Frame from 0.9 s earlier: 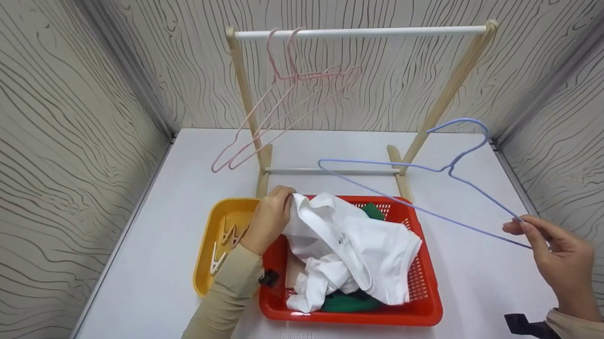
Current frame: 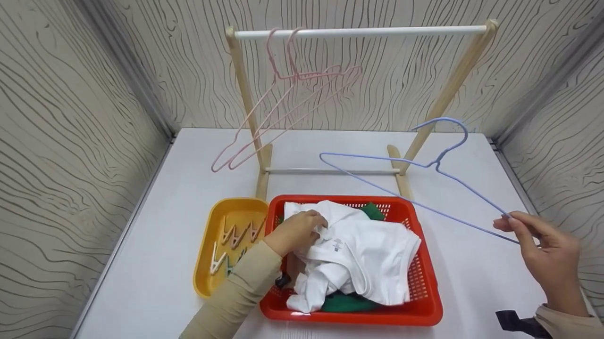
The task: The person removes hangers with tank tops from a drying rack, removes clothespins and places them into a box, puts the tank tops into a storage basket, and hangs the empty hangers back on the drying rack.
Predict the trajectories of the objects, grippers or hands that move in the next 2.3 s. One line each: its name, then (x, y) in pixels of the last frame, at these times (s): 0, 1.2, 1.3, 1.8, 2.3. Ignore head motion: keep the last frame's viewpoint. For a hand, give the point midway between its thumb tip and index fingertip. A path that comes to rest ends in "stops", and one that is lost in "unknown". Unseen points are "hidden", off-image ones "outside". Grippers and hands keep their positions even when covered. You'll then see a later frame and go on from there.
blue wire hanger: (430, 183) (431, 120) (436, 114) (450, 92) (444, 92)
right hand: (514, 226) (506, 183) (508, 178) (511, 158) (499, 152)

